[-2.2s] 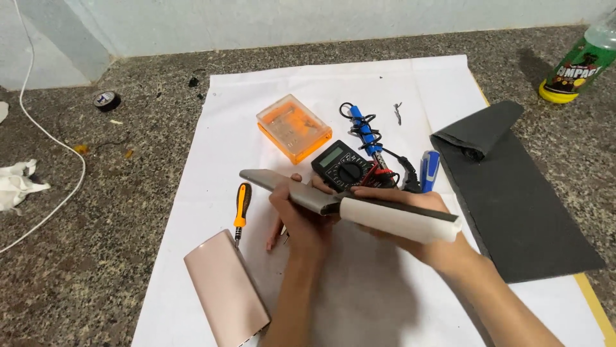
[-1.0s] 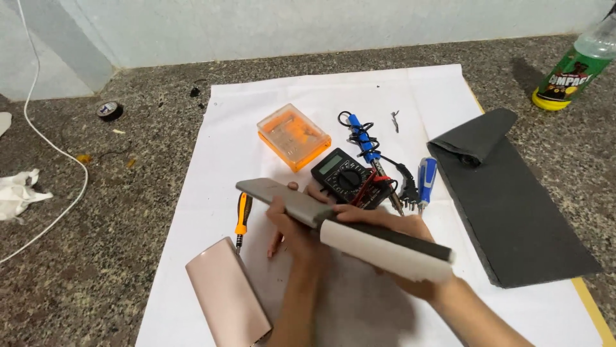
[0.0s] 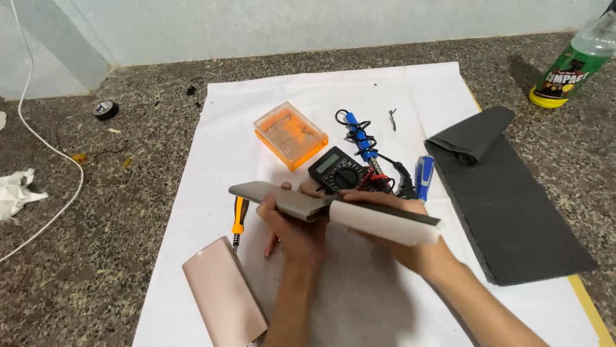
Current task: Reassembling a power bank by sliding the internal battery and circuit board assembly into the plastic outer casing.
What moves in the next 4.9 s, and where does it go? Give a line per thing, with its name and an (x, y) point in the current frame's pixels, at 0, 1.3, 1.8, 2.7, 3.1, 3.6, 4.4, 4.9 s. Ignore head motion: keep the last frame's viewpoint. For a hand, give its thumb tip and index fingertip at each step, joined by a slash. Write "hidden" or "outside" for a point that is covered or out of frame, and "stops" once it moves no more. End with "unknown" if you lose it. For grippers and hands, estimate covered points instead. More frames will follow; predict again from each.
white block with dark sandpaper: (385, 221) (387, 233) (385, 235) (383, 231) (385, 234) (387, 221) (383, 233) (385, 226)
left hand: (268, 196)/(285, 190) (281, 192)/(291, 187) (284, 194)/(292, 188) (264, 198)/(289, 188) (268, 194)/(295, 185) stops
right hand: (352, 229)/(346, 202) (346, 242)/(341, 206) (340, 240)/(334, 209) (352, 240)/(339, 207) (350, 240)/(343, 210) (351, 232)/(345, 203) (344, 237)/(339, 206) (350, 233)/(344, 203)

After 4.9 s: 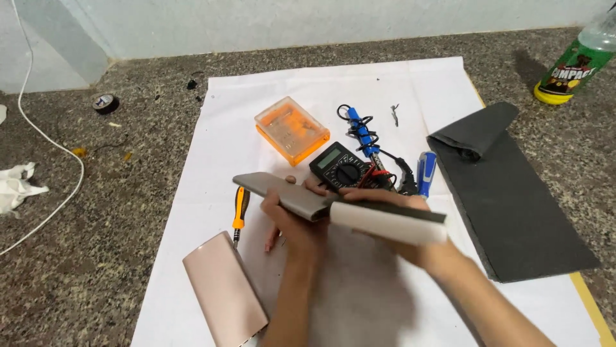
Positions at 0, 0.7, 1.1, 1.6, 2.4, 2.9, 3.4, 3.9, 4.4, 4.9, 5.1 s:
white block with dark sandpaper: (387, 221) (388, 223) (390, 222) (387, 216) (388, 214) (388, 213) (386, 226) (381, 232) (384, 239) (390, 212) (388, 229)
left hand: (270, 188)/(291, 181) (282, 186)/(295, 181) (279, 181)/(306, 186) (272, 192)/(287, 185) (262, 193)/(288, 183) (261, 187)/(288, 181) (274, 188)/(292, 183) (266, 189)/(293, 181) (267, 190)/(294, 182) (275, 189)/(286, 184) (282, 186)/(300, 182)
right hand: (352, 227)/(345, 198) (339, 237)/(333, 201) (352, 228)/(345, 196) (350, 229)/(345, 197) (360, 231)/(342, 195) (342, 230)/(338, 198) (341, 233)/(336, 203) (336, 234)/(331, 200) (356, 239)/(342, 210) (359, 227)/(354, 196) (351, 235)/(344, 199)

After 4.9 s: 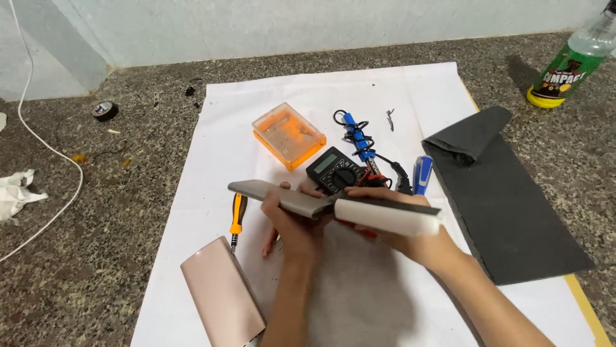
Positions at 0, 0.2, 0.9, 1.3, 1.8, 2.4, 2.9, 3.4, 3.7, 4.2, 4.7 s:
white block with dark sandpaper: (386, 215) (385, 231) (381, 231) (384, 220) (386, 227) (392, 225) (388, 218) (390, 211) (387, 218) (389, 213) (383, 237)
left hand: (273, 194)/(284, 188) (280, 190)/(297, 186) (275, 190)/(293, 183) (274, 191)/(289, 185) (276, 186)/(299, 180) (282, 187)/(301, 182) (280, 190)/(291, 185) (274, 186)/(288, 183) (277, 190)/(290, 183) (278, 187)/(292, 183) (285, 192)/(301, 186)
right hand: (356, 230)/(350, 199) (348, 238)/(341, 202) (345, 232)/(338, 201) (345, 226)/(341, 195) (343, 237)/(337, 203) (351, 235)/(345, 198) (349, 230)/(344, 193) (358, 224)/(353, 192) (350, 226)/(345, 197) (352, 229)/(343, 197) (349, 238)/(338, 205)

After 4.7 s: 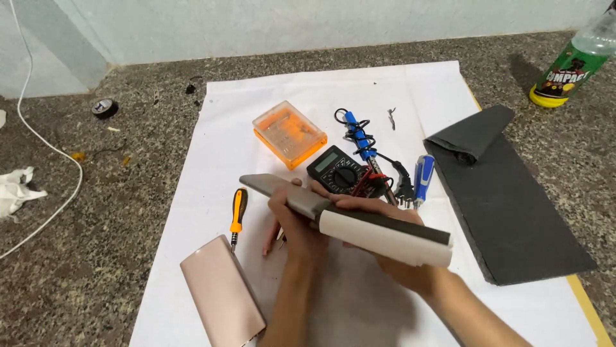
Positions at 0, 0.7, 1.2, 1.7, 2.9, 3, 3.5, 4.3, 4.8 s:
white block with dark sandpaper: (384, 236) (384, 231) (383, 221) (374, 227) (380, 221) (376, 242) (380, 218) (389, 211) (386, 218)
left hand: (286, 191)/(302, 185) (279, 189)/(292, 186) (272, 189)/(292, 179) (261, 192)/(288, 187) (270, 190)/(287, 184) (276, 186)/(296, 183) (266, 189)/(284, 187) (275, 185)/(288, 186) (285, 184)/(292, 183)
right hand: (350, 237)/(339, 204) (334, 236)/(332, 203) (351, 230)/(344, 200) (357, 228)/(341, 196) (346, 232)/(341, 201) (345, 238)/(335, 207) (350, 224)/(343, 193) (345, 224)/(344, 192) (341, 233)/(339, 197)

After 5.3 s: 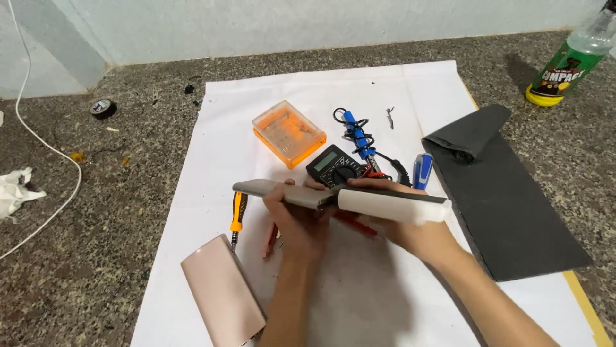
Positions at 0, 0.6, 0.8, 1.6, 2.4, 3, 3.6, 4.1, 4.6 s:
silver power bank casing: (284, 194) (284, 194) (283, 195) (304, 185) (333, 183) (336, 199) (322, 188) (311, 188) (306, 192)
white block with dark sandpaper: (392, 204) (386, 220) (383, 217) (392, 215) (391, 216) (405, 214) (413, 195) (388, 242) (407, 224)
left hand: (278, 186)/(287, 183) (280, 184)/(293, 181) (276, 186)/(292, 181) (292, 179)/(332, 165) (323, 193)/(348, 172) (323, 180)/(358, 177) (312, 185)/(353, 161) (320, 203)/(328, 173) (289, 174)/(325, 176)
right hand: (357, 218)/(354, 181) (342, 230)/(339, 194) (358, 220)/(354, 186) (358, 244)/(351, 211) (355, 236)/(364, 216) (352, 228)/(373, 210) (360, 219)/(381, 203) (368, 240)/(364, 226) (360, 230)/(375, 212)

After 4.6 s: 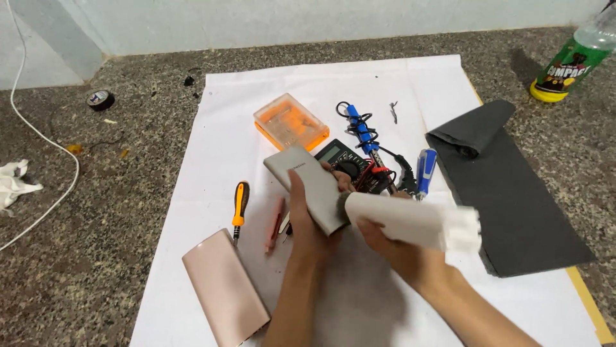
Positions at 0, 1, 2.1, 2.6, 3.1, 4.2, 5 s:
silver power bank casing: (310, 188) (308, 187) (300, 186) (309, 190) (296, 187) (303, 186) (303, 187)
white block with dark sandpaper: (410, 221) (421, 209) (408, 204) (398, 244) (402, 201) (391, 219) (397, 219)
left hand: (293, 169)/(328, 171) (290, 172)/(319, 172) (279, 171)/(315, 165) (306, 174)/(317, 175) (305, 168)/(312, 173) (283, 170)/(314, 166) (288, 169)/(313, 173)
right hand: (362, 226)/(378, 208) (374, 207)/(387, 197) (359, 207)/(384, 201) (356, 236)/(374, 231) (362, 207)/(375, 187) (351, 214)/(365, 196) (364, 214)/(374, 199)

